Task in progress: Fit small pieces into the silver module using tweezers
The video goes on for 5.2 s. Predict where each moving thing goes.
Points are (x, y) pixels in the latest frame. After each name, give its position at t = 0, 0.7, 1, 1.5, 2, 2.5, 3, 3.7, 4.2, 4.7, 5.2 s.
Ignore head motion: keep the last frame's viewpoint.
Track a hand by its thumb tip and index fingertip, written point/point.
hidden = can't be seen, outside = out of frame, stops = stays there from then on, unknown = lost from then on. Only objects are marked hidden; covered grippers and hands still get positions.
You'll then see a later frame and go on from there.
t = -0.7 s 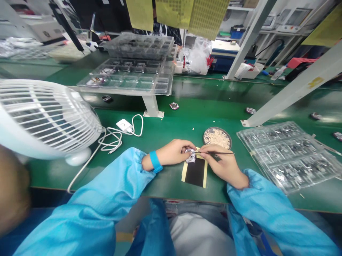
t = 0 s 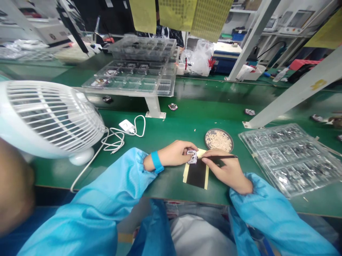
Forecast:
silver module: (192, 156) (192, 158) (196, 158) (199, 160) (199, 161) (199, 161) (200, 162) (198, 157) (202, 154) (204, 160) (199, 144)
black tweezers: (218, 157) (217, 157) (220, 160) (226, 154) (223, 154) (227, 160) (226, 156) (249, 156) (306, 170) (286, 158) (224, 143)
small metallic insert piece: hidden hidden hidden hidden hidden hidden hidden hidden hidden (270, 159) (206, 145)
left hand: (192, 156)/(198, 152) (194, 157)/(199, 153) (200, 158)/(202, 151) (200, 163)/(206, 150) (199, 163)/(206, 151) (197, 163)/(205, 153) (199, 164)/(207, 154) (199, 153)/(204, 149) (206, 155)/(205, 151) (213, 156)/(206, 157) (195, 137)/(199, 137)
right hand: (205, 160)/(204, 157) (207, 160)/(206, 159) (204, 159)/(202, 156) (208, 154)/(207, 155) (209, 155)/(208, 155) (208, 158)/(208, 159) (208, 157)/(208, 157) (251, 150)/(236, 157) (297, 172)/(299, 173) (272, 158)/(276, 159) (211, 146)/(210, 150)

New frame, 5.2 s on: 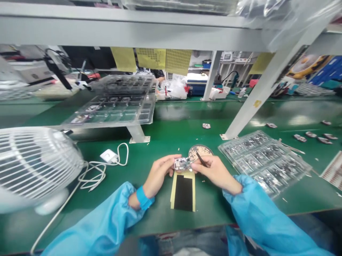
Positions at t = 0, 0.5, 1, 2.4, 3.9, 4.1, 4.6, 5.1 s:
silver module: (182, 164) (183, 163) (184, 164) (186, 165) (183, 166) (183, 166) (176, 136) (166, 131)
silver module: (206, 126) (206, 126) (206, 126) (206, 126) (206, 126) (206, 126) (206, 126) (190, 127)
black tweezers: (202, 160) (197, 160) (200, 159) (198, 160) (195, 166) (194, 167) (211, 151) (227, 147)
left hand: (176, 159)/(181, 157) (185, 170)/(183, 157) (185, 169)/(184, 158) (188, 169)/(188, 165) (183, 168)/(185, 168) (183, 168)/(185, 168) (173, 138)/(174, 134) (195, 129)/(186, 125)
right hand: (191, 165)/(192, 168) (188, 164)/(191, 171) (187, 166)/(192, 165) (185, 169)/(189, 165) (189, 168)/(187, 165) (188, 168)/(186, 166) (207, 152)/(204, 153) (221, 144)/(216, 151)

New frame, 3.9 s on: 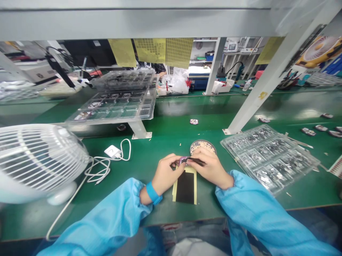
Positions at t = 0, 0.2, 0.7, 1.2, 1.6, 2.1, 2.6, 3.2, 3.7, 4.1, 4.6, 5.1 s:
silver module: (183, 161) (183, 161) (177, 131) (167, 127) stops
silver module: (194, 122) (194, 122) (194, 122) (195, 121) (183, 154) (175, 168) (176, 167) (175, 167) (178, 166) (188, 161) (182, 167) (171, 162)
black tweezers: (196, 161) (195, 162) (212, 146) (229, 141) (201, 157) (199, 159) (203, 164) (203, 163) (200, 160) (227, 162) (257, 133) (235, 134)
left hand: (184, 163)/(187, 162) (184, 163)/(186, 163) (174, 133)/(175, 130) (196, 124)/(188, 120) (187, 162)/(186, 146) (181, 178)/(185, 167) (182, 169)/(185, 165) (181, 168)/(186, 163) (182, 165)/(187, 161) (182, 163)/(182, 158) (184, 161)/(181, 162) (178, 155)/(181, 154)
right hand: (190, 162)/(188, 160) (189, 162)/(187, 160) (208, 147)/(206, 148) (223, 138)/(217, 145) (192, 163)/(192, 161) (192, 164)/(192, 164) (193, 167)/(191, 165) (192, 168)/(190, 165) (191, 164)/(192, 164) (225, 152)/(222, 163) (250, 138)/(261, 137) (217, 140)/(221, 136)

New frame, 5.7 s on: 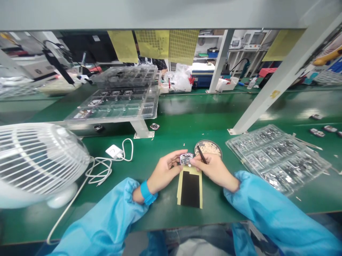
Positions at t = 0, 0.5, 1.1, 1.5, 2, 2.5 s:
black tweezers: (202, 154) (201, 154) (200, 155) (202, 156) (202, 155) (199, 161)
left hand: (186, 167)/(188, 152) (187, 165)/(188, 153) (190, 164)/(188, 155) (190, 164)/(190, 159) stops
right hand: (190, 162)/(192, 165) (191, 160)/(195, 166) (189, 162)/(189, 157) (188, 165)/(191, 162) (192, 162)/(192, 153) (192, 163)/(190, 160)

